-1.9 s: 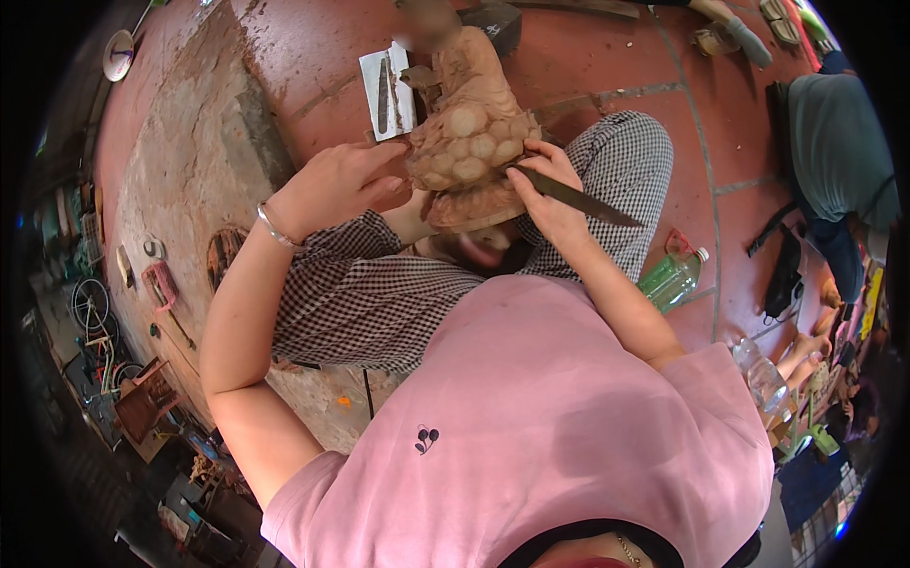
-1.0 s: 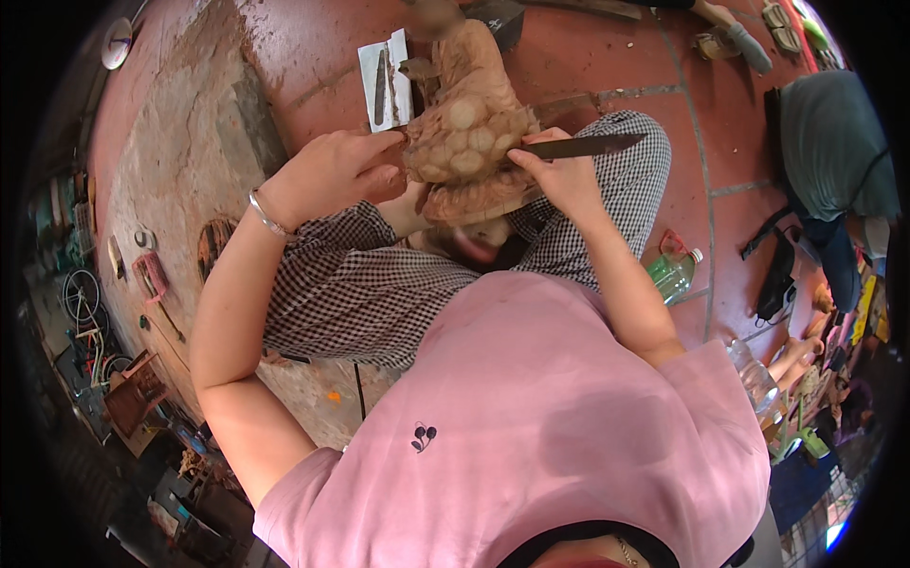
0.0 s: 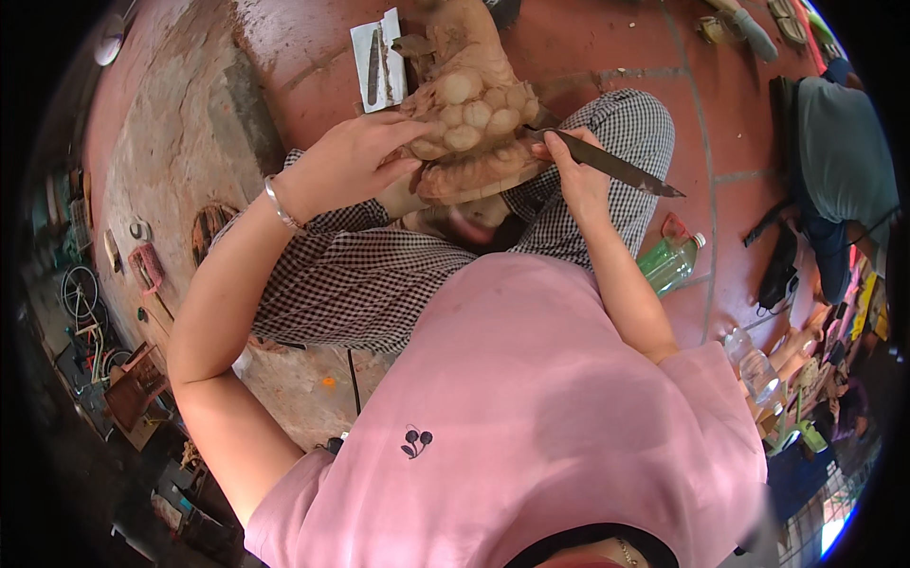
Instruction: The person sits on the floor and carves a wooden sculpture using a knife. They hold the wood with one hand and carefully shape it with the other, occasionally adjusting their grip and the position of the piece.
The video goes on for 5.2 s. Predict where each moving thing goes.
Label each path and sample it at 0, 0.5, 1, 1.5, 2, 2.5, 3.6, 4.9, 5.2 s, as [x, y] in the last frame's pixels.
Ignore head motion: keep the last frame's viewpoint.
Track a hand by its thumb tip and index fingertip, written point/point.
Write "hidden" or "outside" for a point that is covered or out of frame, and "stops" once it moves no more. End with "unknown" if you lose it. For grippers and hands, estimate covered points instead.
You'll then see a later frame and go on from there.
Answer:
carved wooden statue: [466, 88] [472, 68] [474, 71] [475, 64] [471, 58] [474, 66] [471, 76] [464, 72] [462, 81]
long metal carving knife: [606, 163] [579, 168] [573, 162] [564, 160] [587, 155] [601, 155] [576, 117] [591, 127] [574, 90]
left hand: [413, 160]/[430, 127] [505, 135]/[508, 129] [515, 137]/[511, 130] [510, 139]/[508, 132] [506, 136]/[513, 105] [500, 112]/[469, 73] [410, 102]/[412, 96] [457, 81]/[449, 69] [463, 92]/[471, 64]
right hand: [548, 135]/[545, 136] [513, 149]/[518, 141] [515, 151]/[514, 140] [510, 148]/[508, 141] [549, 132]/[539, 130] [577, 121]/[560, 112] [554, 91]/[541, 87] [579, 93]/[563, 83] [541, 69]/[514, 75]

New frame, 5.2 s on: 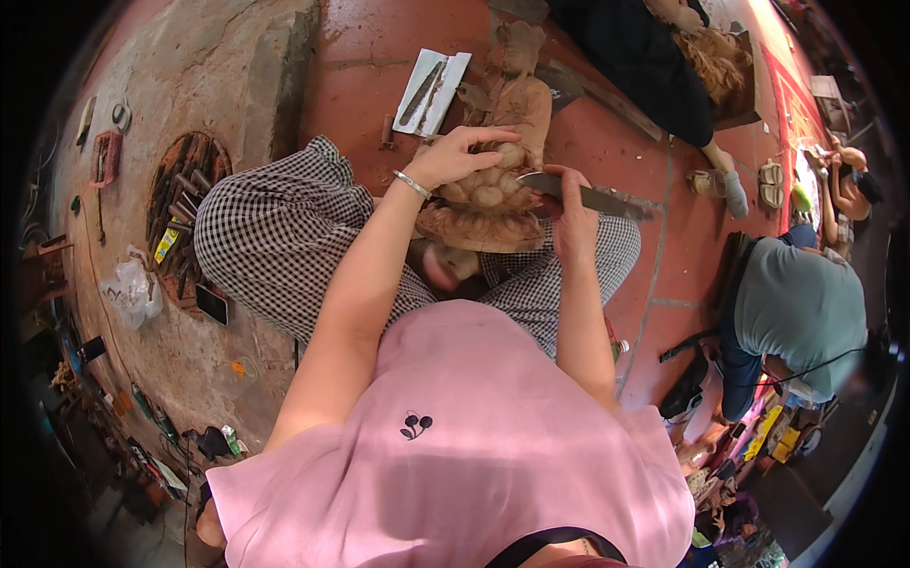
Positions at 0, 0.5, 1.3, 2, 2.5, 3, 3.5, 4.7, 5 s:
carved wooden statue: [505, 148] [504, 126] [510, 160] [507, 164] [501, 143] stops
long metal carving knife: [589, 196] [582, 175] [593, 170] [600, 182] [589, 209] [576, 203] [578, 202] [580, 185] [574, 203]
left hand: [502, 157]/[518, 139] [513, 165]/[521, 142] [529, 164]/[524, 157] [538, 165]/[533, 160] [525, 215]/[545, 183] [514, 213]/[540, 180] [511, 216]/[537, 182] stops
right hand: [573, 170]/[548, 164] [522, 161]/[533, 157] [543, 159]/[537, 150] [566, 168]/[569, 159] [550, 185]/[555, 184] [545, 184]/[549, 184] [543, 185]/[545, 187] [551, 175]/[552, 171] [543, 186]/[545, 186]

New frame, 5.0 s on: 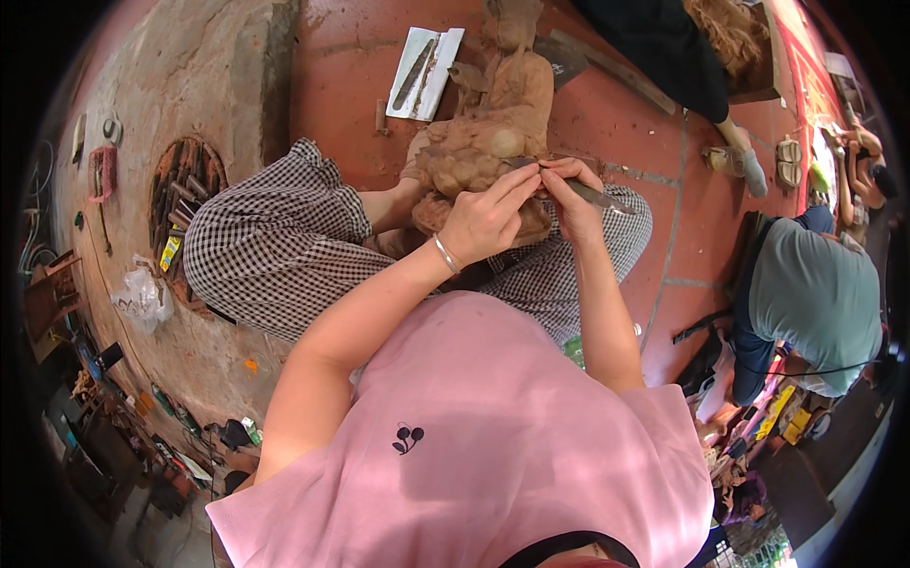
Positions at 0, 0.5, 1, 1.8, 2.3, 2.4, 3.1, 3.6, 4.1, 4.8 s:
long metal carving knife: [580, 189] [579, 195] [593, 170] [579, 139] [584, 140] [581, 140] [588, 148] [585, 145] [591, 144] [592, 147]
left hand: [510, 208]/[539, 173] [510, 202]/[529, 175] [516, 214]/[526, 212] stops
right hand: [545, 171]/[548, 172] [538, 175]/[543, 176] [547, 151]/[551, 139] [526, 143]/[529, 139] [540, 143]/[533, 135] [535, 141]/[529, 134] [542, 142]/[537, 132] stops

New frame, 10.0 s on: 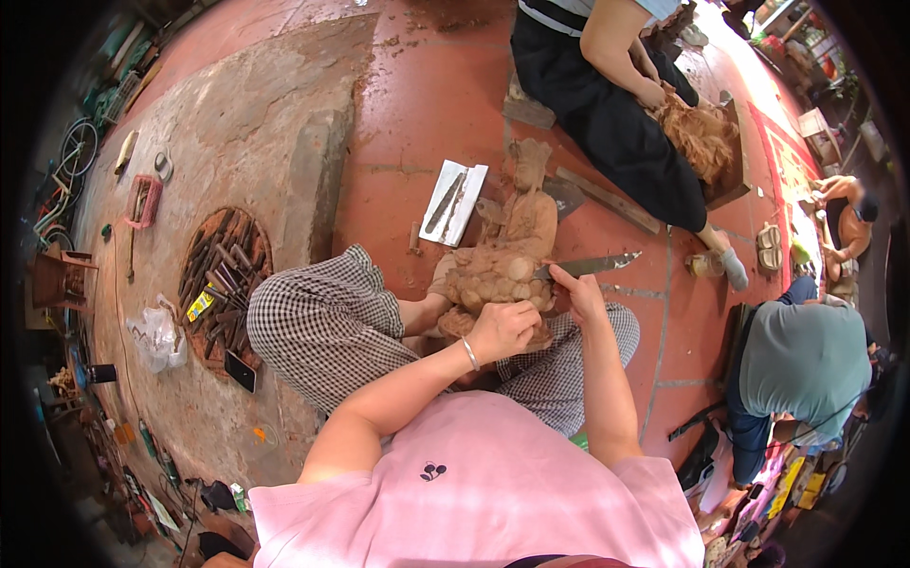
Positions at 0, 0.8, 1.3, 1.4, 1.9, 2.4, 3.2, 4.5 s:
long metal carving knife: [586, 266] [582, 272] [581, 269] [585, 269] [584, 273] [582, 271] [598, 300] [570, 319]
right hand: [550, 266]/[544, 263] [549, 267]/[542, 261] [547, 271]/[543, 263] [548, 270]/[544, 263] [548, 271]/[544, 263] [549, 268]/[543, 262] [575, 282]/[572, 279] [569, 306]/[565, 306]

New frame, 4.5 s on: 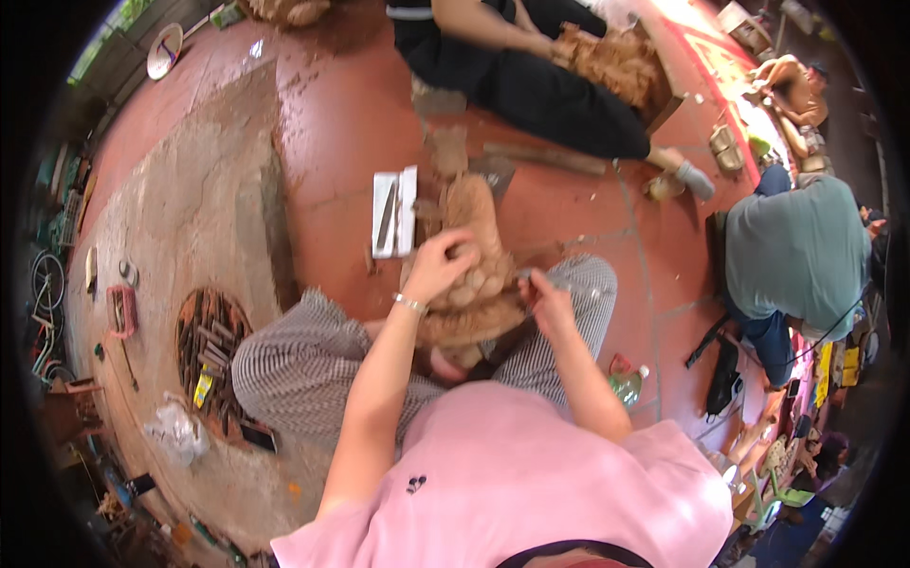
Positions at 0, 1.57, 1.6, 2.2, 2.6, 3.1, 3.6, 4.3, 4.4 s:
long metal carving knife: [537, 285] [530, 240] [526, 239] [533, 239] [537, 245] [528, 247] [541, 259] [637, 312] [703, 387]
left hand: [471, 254]/[469, 238] [440, 245]/[443, 242] [440, 245]/[443, 242] [440, 246]/[443, 242] [441, 246]/[443, 242] [441, 246]/[444, 241] [439, 247]/[444, 241] [458, 254]/[449, 232] [456, 252]/[447, 231]
right hand: [532, 274]/[528, 274] [484, 252]/[485, 248] [483, 253]/[484, 248] [482, 253]/[482, 243] [479, 257]/[481, 247] [480, 255]/[483, 246] [482, 260]/[488, 253] [614, 282]/[600, 284] [697, 350]/[684, 347]

